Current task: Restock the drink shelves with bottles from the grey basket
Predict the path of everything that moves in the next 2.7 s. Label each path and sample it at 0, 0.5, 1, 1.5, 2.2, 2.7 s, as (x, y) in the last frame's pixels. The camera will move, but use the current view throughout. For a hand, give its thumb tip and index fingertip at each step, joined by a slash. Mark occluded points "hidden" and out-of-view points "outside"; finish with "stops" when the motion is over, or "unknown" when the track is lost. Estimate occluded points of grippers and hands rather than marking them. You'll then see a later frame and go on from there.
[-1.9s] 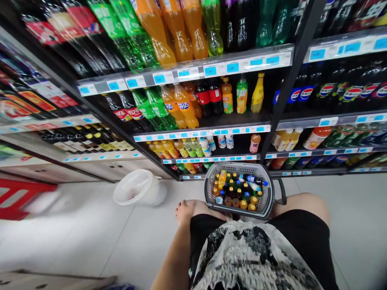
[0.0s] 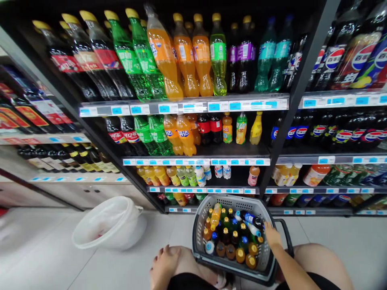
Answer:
Pepsi bottle with blue cap: (252, 220) (255, 227) (295, 248) (286, 247) (287, 249) (292, 244)
right hand: (269, 230)/(263, 226) (261, 230)/(264, 233) (336, 245)/(333, 252) (306, 234)/(311, 250) (294, 236)/(302, 249) (299, 231)/(307, 245)

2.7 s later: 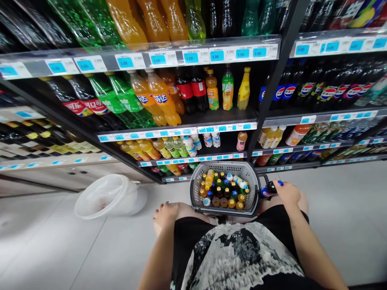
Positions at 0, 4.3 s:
Pepsi bottle with blue cap: (269, 190) (297, 93)
right hand: (276, 180)/(280, 189) (298, 76)/(316, 68)

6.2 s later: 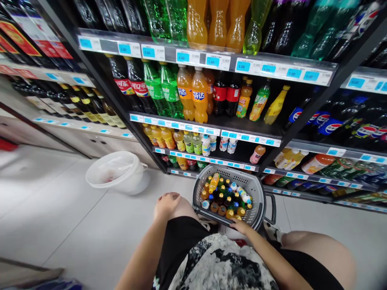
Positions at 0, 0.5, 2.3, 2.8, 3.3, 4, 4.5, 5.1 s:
white drink bottle with yellow and blue label: (244, 195) (244, 195) (244, 195) (244, 195) (246, 196) (249, 199) (249, 209) (251, 204)
left hand: (179, 196)/(179, 196) (180, 196)/(180, 196) (191, 193)/(189, 192) (189, 190)/(187, 192) (185, 191)/(183, 193) (185, 193)/(182, 194) (168, 214)/(170, 209) (158, 207)/(149, 210)
right hand: (228, 225)/(228, 219) (223, 229)/(222, 218) (249, 204)/(252, 205) (252, 199)/(250, 200) unknown

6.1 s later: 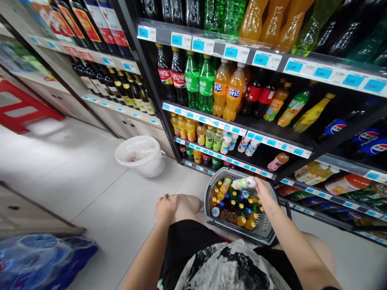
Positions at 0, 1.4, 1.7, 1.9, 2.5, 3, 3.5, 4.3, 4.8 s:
white drink bottle with yellow and blue label: (244, 184) (242, 146) stops
left hand: (175, 195)/(168, 195) (185, 191)/(179, 190) (196, 189)/(191, 186) (201, 188)/(196, 185) (204, 185)/(198, 184) (183, 192)/(179, 193) (185, 190)/(182, 191) (198, 185)/(194, 185) (186, 192)/(185, 191)
right hand: (255, 173)/(259, 177) (242, 139)/(248, 139) (246, 163)/(249, 157) (246, 200)/(246, 197) (249, 227)/(250, 228) stops

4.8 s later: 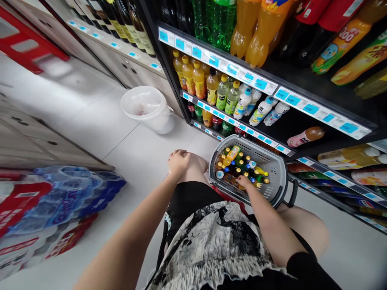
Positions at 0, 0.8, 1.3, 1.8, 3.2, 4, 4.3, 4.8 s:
orange Qoo juice bottle: (231, 155) (229, 155) (228, 156) (243, 170) (266, 189) (238, 189) (238, 186) (241, 186)
left hand: (188, 153)/(188, 152) (183, 151)/(182, 151) (181, 150)/(182, 151) (186, 150)/(185, 151) (197, 147)/(193, 148) (189, 148)/(186, 150) stops
right hand: (236, 180)/(237, 180) (222, 174)/(221, 164) (226, 169)/(225, 166) (244, 168)/(243, 166) (264, 189)/(263, 186) (241, 192)/(243, 190) stops

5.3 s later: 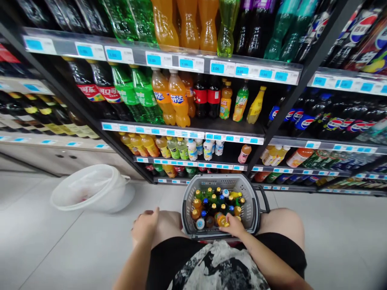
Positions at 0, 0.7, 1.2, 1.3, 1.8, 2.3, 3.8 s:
orange Qoo juice bottle: (221, 220) (221, 220) (221, 221) (221, 221) (221, 220) (224, 218) (240, 150)
left hand: (158, 208)/(152, 212) (156, 209)/(153, 213) (156, 210)/(153, 214) (157, 210)/(153, 214) (155, 210)/(152, 214) (152, 214)/(149, 218) (151, 215)/(149, 218)
right hand: (221, 229)/(228, 223) (222, 228)/(228, 223) (222, 228)/(228, 223) (222, 228)/(228, 223) (223, 228)/(227, 223) (224, 218)/(225, 214) (260, 151)/(264, 158)

